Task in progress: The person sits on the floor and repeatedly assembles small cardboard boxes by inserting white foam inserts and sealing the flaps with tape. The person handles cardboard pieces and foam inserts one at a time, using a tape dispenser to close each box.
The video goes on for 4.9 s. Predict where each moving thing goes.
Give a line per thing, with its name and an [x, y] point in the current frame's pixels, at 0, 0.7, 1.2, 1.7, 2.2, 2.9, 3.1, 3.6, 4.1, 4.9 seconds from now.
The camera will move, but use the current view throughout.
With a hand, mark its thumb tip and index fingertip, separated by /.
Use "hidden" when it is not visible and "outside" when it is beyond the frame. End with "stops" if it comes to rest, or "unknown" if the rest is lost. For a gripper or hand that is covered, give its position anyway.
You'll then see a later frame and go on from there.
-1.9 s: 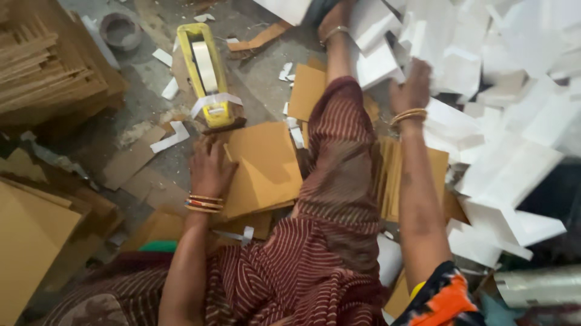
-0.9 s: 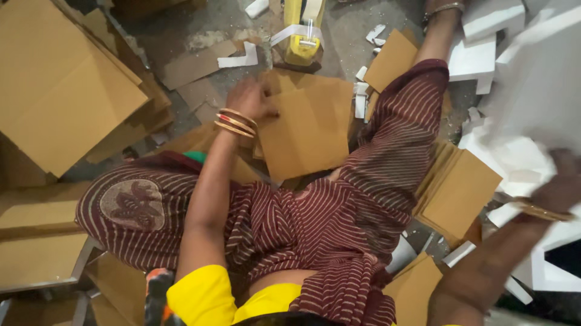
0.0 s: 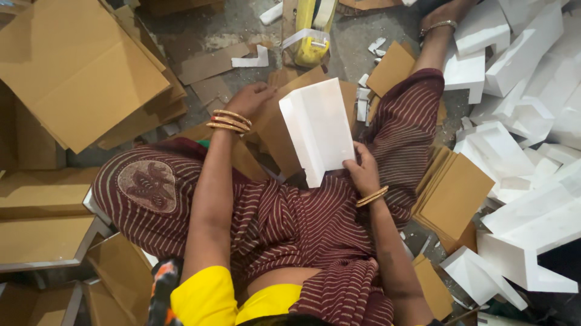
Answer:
white L-shaped foam insert: [318, 129] [304, 137] [323, 133] [321, 124] [319, 122] [316, 121] [313, 114] [315, 107] [321, 105] [320, 106]
large brown cardboard sheet: [280, 125] [326, 102] [339, 89] [329, 88] [331, 86] [318, 90] [315, 88] [321, 86] hidden hidden
left hand: [273, 91]/[273, 92] [283, 121]/[284, 92] [284, 117]/[295, 86] [288, 116]/[290, 68] [290, 113]/[289, 81] [284, 117]/[285, 91] [282, 112]/[277, 86] [297, 108]/[298, 81] [318, 108]/[313, 84] [321, 104]/[316, 84]
right hand: [346, 161]/[348, 143] [344, 161]/[348, 137] [357, 139]/[367, 113] [350, 124]/[363, 104] [339, 138]/[347, 126] [338, 131]/[351, 115] [336, 120]/[349, 106] [327, 111]/[344, 98] [409, 135]/[427, 118] [443, 190]/[474, 196]

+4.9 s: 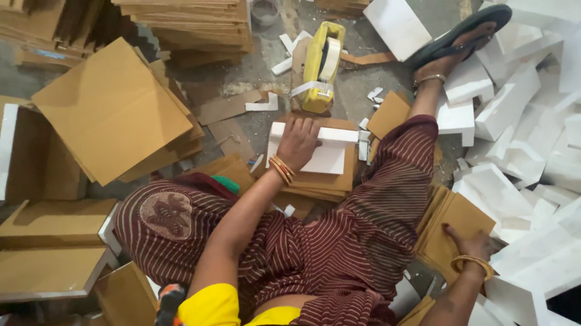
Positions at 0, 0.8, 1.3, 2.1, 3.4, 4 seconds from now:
white L-shaped foam insert: [320, 145] [318, 145] [315, 146] [318, 144] [311, 135] [292, 132]
small brown cardboard sheet: [457, 235] [452, 241] [448, 234] [306, 173] [308, 159] [299, 155]
left hand: [320, 143]/[316, 125] [318, 144]/[313, 125] [305, 141]/[310, 124] [311, 150]/[314, 131] [298, 143]/[303, 127] [302, 143]/[297, 125]
right hand: [440, 225]/[471, 232] [467, 237]/[475, 238] [453, 234]/[457, 224] [305, 191]/[301, 171] [320, 151]/[348, 126] [320, 143]/[324, 119]

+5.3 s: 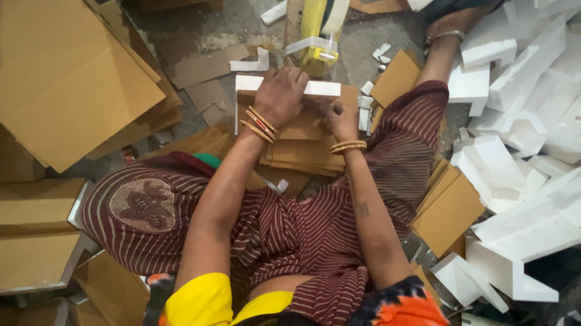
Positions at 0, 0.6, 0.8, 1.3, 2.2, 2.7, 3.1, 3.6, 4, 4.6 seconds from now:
white L-shaped foam insert: [290, 87] [291, 85] [290, 86] [295, 91] [333, 104] [340, 103] [353, 100] [355, 99] [357, 99] [354, 104]
small brown cardboard sheet: [300, 120] [303, 117] [303, 117] [305, 122] [318, 130] [327, 131] [339, 126] [345, 128] [338, 125] [339, 129]
left hand: [301, 101]/[303, 84] [298, 94]/[305, 83] [296, 95]/[304, 81] [298, 102]/[309, 83] [289, 100]/[296, 81] [306, 106]/[310, 85] [311, 104]/[317, 84] [327, 107]/[320, 84] [317, 108]/[319, 87] [304, 104]/[316, 85]
right hand: [323, 105]/[324, 110] [334, 70]/[327, 71] [329, 69]/[326, 72] [332, 81]/[327, 79] [372, 116]/[373, 94] [336, 55]/[334, 57] [321, 114]/[319, 111] [323, 116]/[319, 114] [347, 106]/[348, 102] [328, 84]/[329, 85]

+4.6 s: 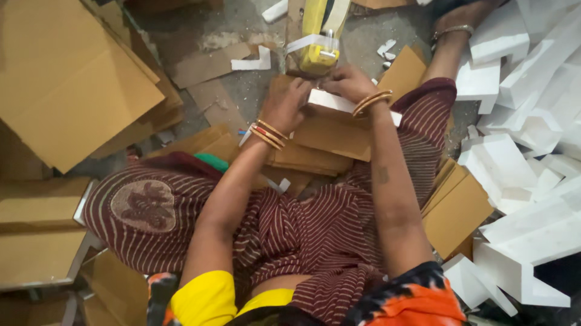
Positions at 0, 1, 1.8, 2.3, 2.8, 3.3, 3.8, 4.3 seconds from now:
white L-shaped foam insert: [350, 107] [361, 72] [286, 91] [285, 91] [285, 91] [285, 91] [286, 90] [300, 103]
small brown cardboard sheet: [336, 132] [351, 105] [298, 121] [298, 122] [296, 122] [296, 121] [297, 120] [302, 132]
left hand: [299, 108]/[311, 89] [328, 116]/[311, 70] [292, 100]/[299, 77] [291, 96]/[297, 81] [291, 97]/[298, 84] [287, 101]/[299, 82] [287, 100]/[300, 79] [303, 111]/[316, 97]
right hand: [324, 87]/[325, 87] [372, 109]/[386, 94] [334, 49]/[330, 49] [322, 115]/[320, 113] [323, 117]/[320, 111] [333, 100]/[335, 88] [326, 78]/[321, 77] [339, 101]/[334, 90]

